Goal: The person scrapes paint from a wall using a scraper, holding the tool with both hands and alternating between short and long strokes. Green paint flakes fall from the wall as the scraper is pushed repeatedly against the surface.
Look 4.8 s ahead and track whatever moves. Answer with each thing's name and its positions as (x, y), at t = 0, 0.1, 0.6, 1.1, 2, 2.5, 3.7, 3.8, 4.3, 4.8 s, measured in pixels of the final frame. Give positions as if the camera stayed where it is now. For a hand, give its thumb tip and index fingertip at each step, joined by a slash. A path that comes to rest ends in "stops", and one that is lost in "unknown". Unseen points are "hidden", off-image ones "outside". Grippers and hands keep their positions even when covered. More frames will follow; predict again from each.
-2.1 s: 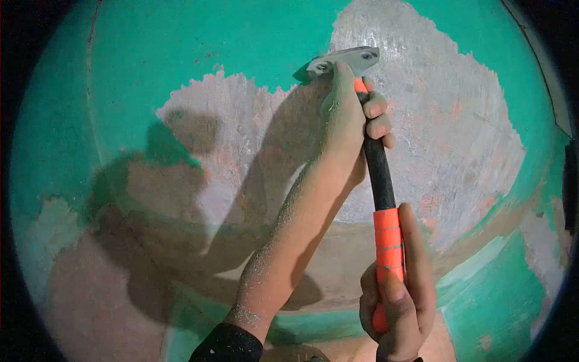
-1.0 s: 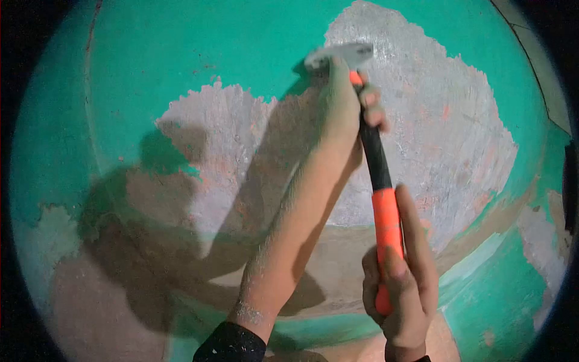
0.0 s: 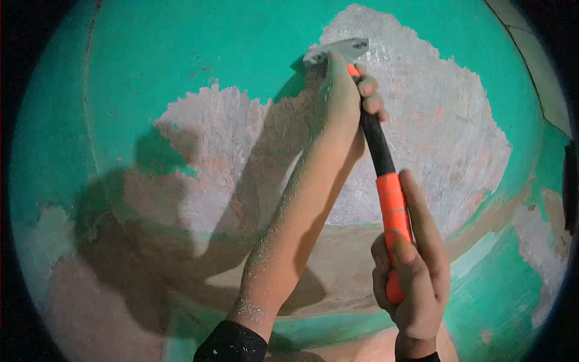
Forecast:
paint scraper with orange and black handle: (380, 154) (380, 157) (386, 156) (385, 135) (396, 131) (401, 132) (338, 207) (344, 206) (356, 193) (355, 196)
left hand: (339, 53)/(363, 71) (341, 58)/(364, 75) (345, 49)/(368, 70) (345, 34)/(367, 53) (361, 40)/(374, 55) (370, 41)/(380, 57) (315, 122)/(342, 148) (317, 117)/(346, 141) (315, 107)/(347, 130) (308, 105)/(342, 127)
right hand: (408, 243)/(402, 187) (404, 247)/(401, 188) (411, 236)/(405, 181) (409, 217)/(406, 162) (423, 210)/(416, 154) (430, 203)/(421, 152) (341, 287)/(355, 257) (352, 288)/(361, 255) (381, 274)/(388, 241) (382, 287)/(378, 256)

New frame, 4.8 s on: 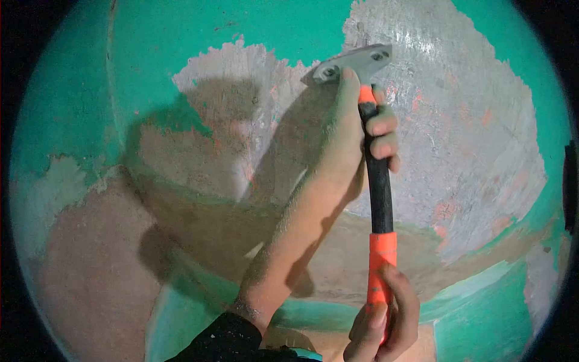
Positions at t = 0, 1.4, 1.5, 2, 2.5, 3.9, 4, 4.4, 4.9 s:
paint scraper with orange and black handle: (380, 190) (360, 196) (361, 177) (373, 194) (384, 185) (393, 160) (387, 179) (397, 140) (405, 151)
left hand: (341, 69)/(379, 103) (344, 79)/(374, 116) (339, 57)/(375, 93) (358, 69)/(386, 104) (363, 61)/(389, 93) (353, 30)/(386, 64) (363, 42)/(389, 75) (371, 14)/(395, 45) (362, 17)/(391, 48)
right hand: (383, 312)/(390, 271) (353, 314)/(360, 274) (351, 301)/(359, 260) (367, 309)/(377, 268) (384, 310)/(394, 268) (394, 299)/(393, 253) (383, 302)/(385, 260) (390, 286)/(396, 237) (407, 292)/(412, 244)

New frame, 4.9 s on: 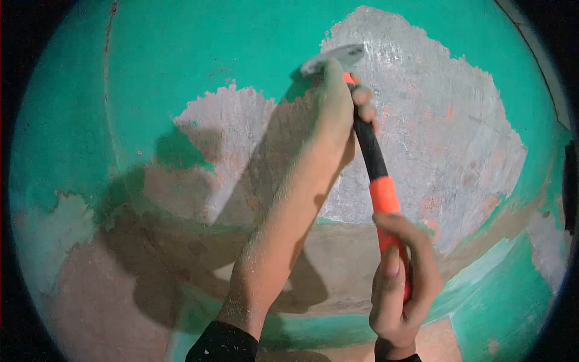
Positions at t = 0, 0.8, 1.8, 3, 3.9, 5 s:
paint scraper with orange and black handle: (373, 158) (397, 146) (410, 106) (413, 106) (462, 85) (472, 119)
left hand: (330, 58)/(355, 80) (361, 45)/(377, 65) (366, 20)/(383, 37) (399, 20)/(414, 48) (418, 24)/(429, 41) (435, 35)/(449, 59)
right hand: (395, 257)/(389, 220) (418, 236)/(420, 195) (445, 200)/(426, 167) (424, 170)/(418, 139) (509, 144)/(486, 107) (504, 186)/(491, 137)

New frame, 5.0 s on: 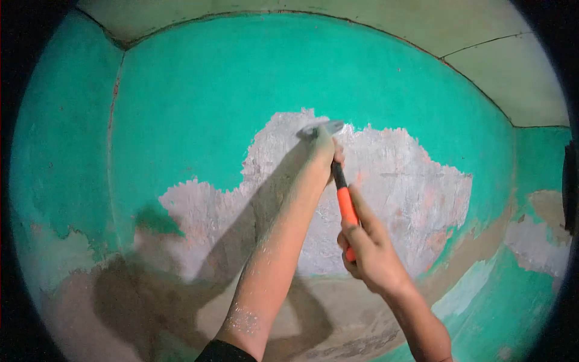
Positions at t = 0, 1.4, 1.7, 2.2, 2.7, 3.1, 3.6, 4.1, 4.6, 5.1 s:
paint scraper with orange and black handle: (341, 184) (348, 169) (346, 167) (346, 184) (327, 169) (328, 172) (326, 163) (323, 161) (316, 182) (294, 282)
left hand: (323, 125)/(335, 140) (328, 113)/(340, 127) (329, 114)/(340, 127) (324, 127)/(336, 140) (312, 114)/(323, 126) (308, 114)/(318, 126) (307, 108)/(318, 119) (301, 109)/(313, 123) (297, 121)/(310, 137) (276, 243)/(292, 250)
right hand: (346, 224)/(349, 193) (357, 202)/(357, 176) (356, 201)/(356, 175) (354, 220)/(353, 190) (332, 206)/(336, 174) (333, 207)/(332, 175) (334, 197)/(335, 165) (329, 196)/(330, 166) (321, 222)/(326, 191) (304, 323)/(311, 307)

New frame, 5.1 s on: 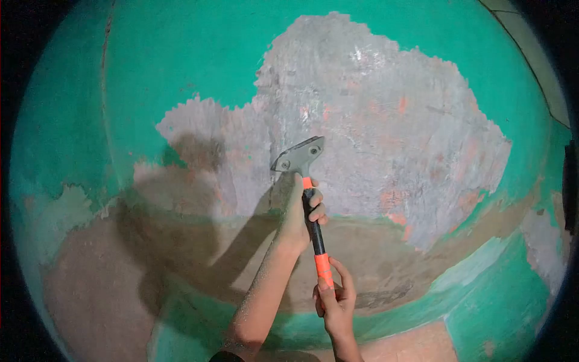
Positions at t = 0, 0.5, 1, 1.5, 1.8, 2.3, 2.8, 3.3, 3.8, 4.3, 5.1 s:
paint scraper with orange and black handle: (315, 226) (286, 190) (274, 187) (267, 183) (268, 178) (261, 169) (262, 179) (260, 177) (254, 167) (256, 166) (260, 169)
left hand: (296, 173)/(315, 185) (283, 163)/(264, 139) (256, 120)/(280, 134) (255, 116)/(278, 130) (255, 115)/(279, 129) (251, 102)/(273, 116) (250, 112)/(273, 125) (252, 109)/(275, 124) (253, 101)/(276, 116) stops
right hand: (321, 281)/(332, 259) (293, 253)/(304, 231) (281, 256)/(299, 231) (271, 259)/(286, 233) (271, 258)/(282, 234) (263, 247)/(262, 228) (265, 254)/(264, 232) (258, 252)/(259, 230) (242, 247)/(241, 229) (244, 243)/(242, 225) (252, 250)/(247, 236)

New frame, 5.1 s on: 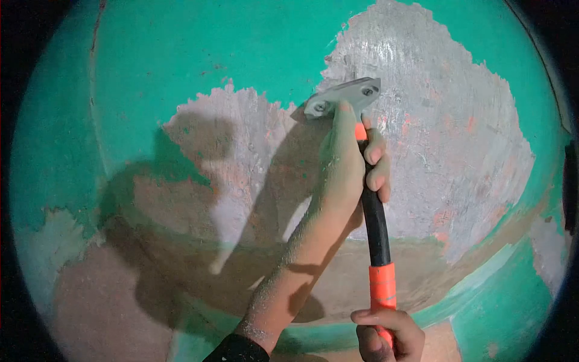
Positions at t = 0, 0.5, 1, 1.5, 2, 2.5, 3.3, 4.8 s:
paint scraper with orange and black handle: (375, 224) (371, 209) (369, 216) (377, 211) (381, 193) (385, 197) (400, 197) (410, 172)
left hand: (342, 101)/(371, 127) (334, 92)/(366, 113) (338, 98)/(367, 121) (345, 88)/(369, 115) (338, 73)/(370, 96) (339, 72)/(372, 94) (350, 72)/(377, 98) (350, 57)/(382, 79)
right hand: (380, 345)/(356, 319) (377, 332)/(352, 307) (376, 334)/(349, 315) (381, 333)/(355, 303) (389, 323)/(362, 296) (395, 330)/(368, 303) (420, 337)/(385, 294) (452, 332)/(402, 279)

